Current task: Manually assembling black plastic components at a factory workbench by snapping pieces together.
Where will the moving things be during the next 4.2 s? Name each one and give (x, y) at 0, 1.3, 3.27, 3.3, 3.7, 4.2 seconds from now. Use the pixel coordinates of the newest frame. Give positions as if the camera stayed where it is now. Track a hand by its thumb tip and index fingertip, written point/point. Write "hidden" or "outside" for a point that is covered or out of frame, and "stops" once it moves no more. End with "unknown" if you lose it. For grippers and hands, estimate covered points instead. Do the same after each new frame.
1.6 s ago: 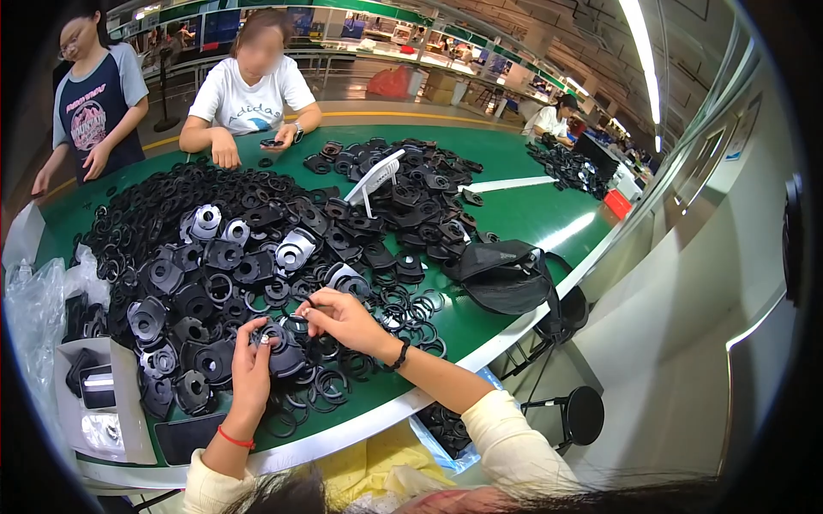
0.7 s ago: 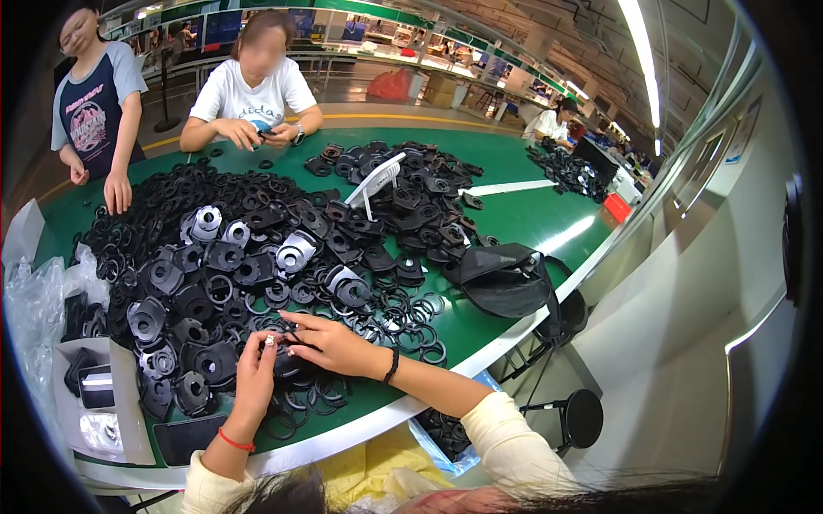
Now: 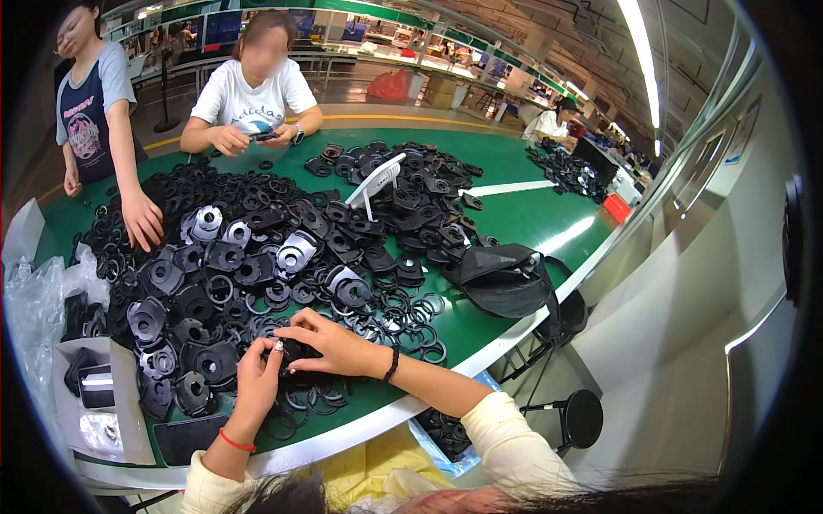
black plastic ring: hidden (292, 349) (293, 359) (294, 360) (298, 368) (297, 372)
left hand: (278, 349)/(279, 349) (293, 363)/(286, 332) (276, 346)/(268, 332) (276, 346)/(270, 333) (283, 351)/(276, 336) (282, 353)/(273, 338)
right hand: (297, 370)/(280, 330) (296, 350)/(303, 347) (296, 360)/(307, 356) (296, 362)/(303, 356) (295, 349)/(310, 364) (295, 356)/(307, 358)

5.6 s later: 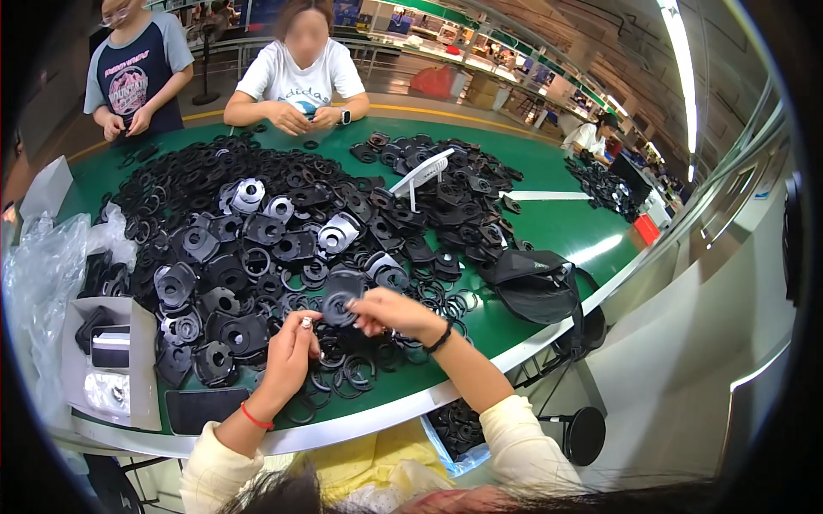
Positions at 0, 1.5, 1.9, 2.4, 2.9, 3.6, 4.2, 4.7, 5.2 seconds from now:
black plastic plate with round hole: hidden (323, 319) (319, 319) (322, 323) (314, 319) (321, 325) (329, 335) (336, 341) (333, 320)
black plastic ring: hidden (353, 282) (346, 284) (360, 294) (358, 304) (330, 314) (332, 322) (337, 331) (337, 335)
left hand: (305, 325)/(317, 319) (309, 315)/(307, 310) (314, 312)/(309, 309) (315, 316)/(309, 311) (304, 308)/(302, 308) (311, 315)/(313, 307) (316, 321)/(315, 317) (322, 329)/(323, 324) (325, 320)/(315, 309)
right hand: (350, 297)/(360, 320) (359, 300)/(354, 280) (357, 295)/(356, 290) (349, 302)/(351, 289) (360, 299)/(363, 291) (342, 333)/(338, 300) (334, 340)/(328, 309) (340, 317)/(339, 315) (353, 300)/(351, 303)

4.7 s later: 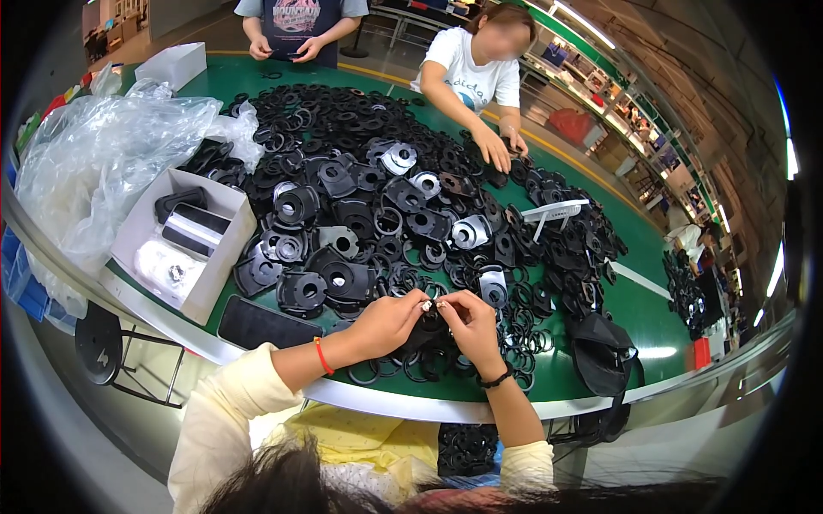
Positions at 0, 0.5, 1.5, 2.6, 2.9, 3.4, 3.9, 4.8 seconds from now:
black plastic plate with round hole: (427, 324) (433, 304) (429, 312) (429, 294) (480, 277) hidden hidden hidden
black plastic ring: (432, 315) (431, 319) (427, 326) (418, 300) (473, 285) hidden hidden hidden
black plastic plate with round hole: (492, 285) (492, 285) (492, 285) (492, 285) (492, 286) (492, 287) (430, 306) (421, 290)
left hand: (422, 308)/(423, 303) (429, 301)/(422, 287) (428, 305)/(428, 290) (407, 285)/(403, 292) (419, 299)/(423, 306) (423, 308)/(425, 310) (421, 312)/(418, 297) (418, 302)/(411, 281)
right hand: (441, 305)/(440, 302) (460, 294)/(456, 297) (438, 310)/(443, 323) (425, 313)/(420, 321) (490, 283)/(485, 303) (498, 286)/(509, 279) (451, 300)/(450, 286) (453, 296)/(462, 284)

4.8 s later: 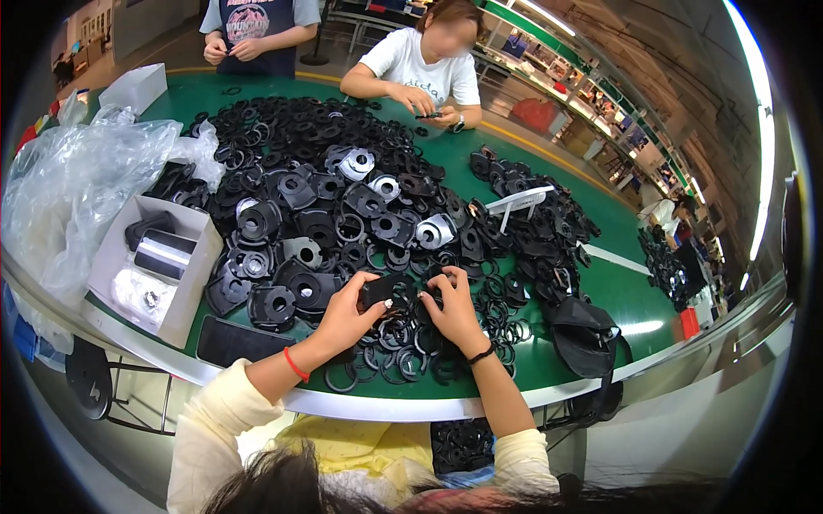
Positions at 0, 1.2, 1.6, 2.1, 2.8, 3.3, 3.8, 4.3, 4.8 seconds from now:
black plastic plate with round hole: (383, 294) (390, 299) (389, 302) (389, 312) (386, 304) (391, 317) (393, 321) stops
black plastic ring: (436, 285) hidden (420, 305) (425, 299) (432, 289) (413, 298) (400, 303) (401, 311) (397, 323)
left hand: (388, 305)/(378, 285) (396, 312)/(391, 294) (392, 305)/(386, 297) (389, 306)/(388, 304) (388, 303)/(387, 292) (392, 305)/(389, 295) (391, 307)/(388, 301) stops
right hand: (423, 296)/(432, 283) (409, 312)/(404, 292) (423, 299)/(418, 292) (419, 311)/(412, 298) (444, 285)/(435, 270) (424, 299)/(418, 282) (414, 305)/(407, 289) (414, 303)/(410, 301) (408, 310)/(407, 307)

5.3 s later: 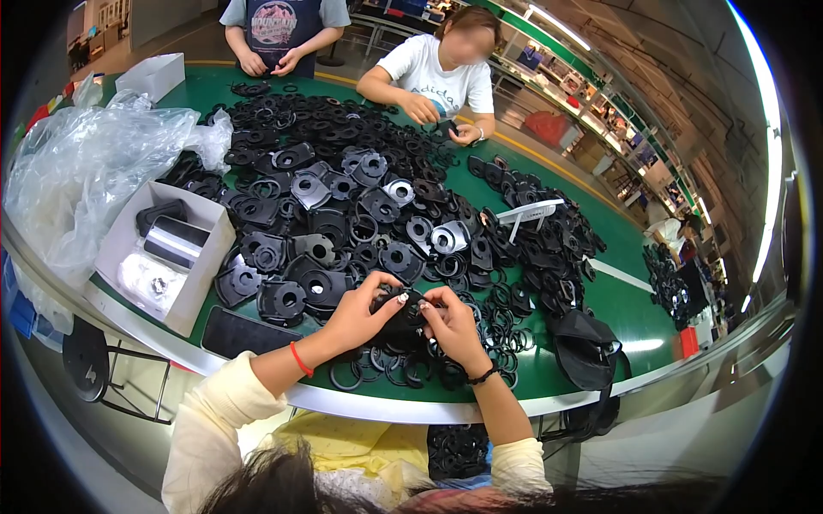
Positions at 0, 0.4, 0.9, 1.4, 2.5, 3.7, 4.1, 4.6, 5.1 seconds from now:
black plastic plate with round hole: (400, 312) (404, 310) (410, 318) (422, 295) (525, 243) hidden hidden hidden hidden
black plastic ring: (407, 328) (409, 331) (411, 334) (415, 306) (529, 247) hidden hidden hidden hidden
left hand: (402, 301)/(397, 285) (404, 314)/(404, 290) (408, 317)/(410, 291) (401, 301)/(403, 302) (396, 299)/(404, 302) (391, 291)/(398, 294) (389, 290)/(383, 270) (388, 293)/(387, 277) (388, 286)/(389, 268)
right hand: (419, 311)/(422, 305) (419, 314)/(428, 312) (418, 316)/(421, 328) (424, 308)/(418, 311) (526, 265)/(513, 264) (431, 307)/(419, 318) (440, 296)/(440, 279) (427, 301)/(440, 292) (436, 289)/(440, 284)

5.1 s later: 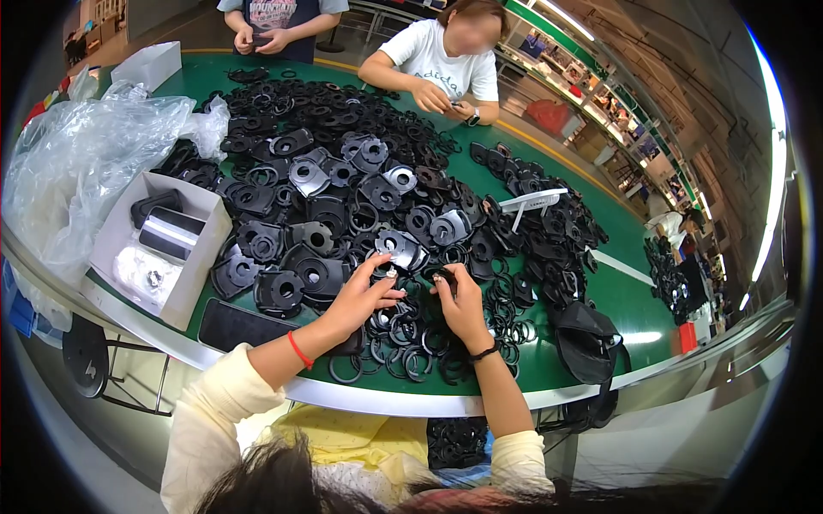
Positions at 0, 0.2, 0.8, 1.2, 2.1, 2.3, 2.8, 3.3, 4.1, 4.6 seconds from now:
black plastic plate with round hole: (400, 249) (402, 248) (423, 274) (425, 278) (407, 311) (405, 320) (402, 313) (402, 322) (399, 319) (401, 314)
black plastic ring: (440, 279) (441, 275) (430, 292) (443, 281) (420, 301) (419, 298) (422, 296) (418, 301) (411, 297) (431, 276)
left hand: (388, 276)/(389, 257) (391, 274)/(396, 260) (399, 283)/(409, 265) (402, 287)/(412, 273) (406, 304)/(400, 297) (405, 302)/(405, 292) (401, 298)/(397, 287) (402, 299)/(400, 289) (401, 296)/(399, 288) (390, 301)/(395, 286)
right hand: (438, 279)/(441, 273) (441, 275)/(437, 267) (426, 293)/(418, 272) (439, 277)/(442, 272) (421, 292)/(426, 302) (422, 293)/(422, 299) (431, 287)/(426, 284) (426, 288)/(417, 282) (428, 286)/(417, 282) (443, 276)/(436, 271)

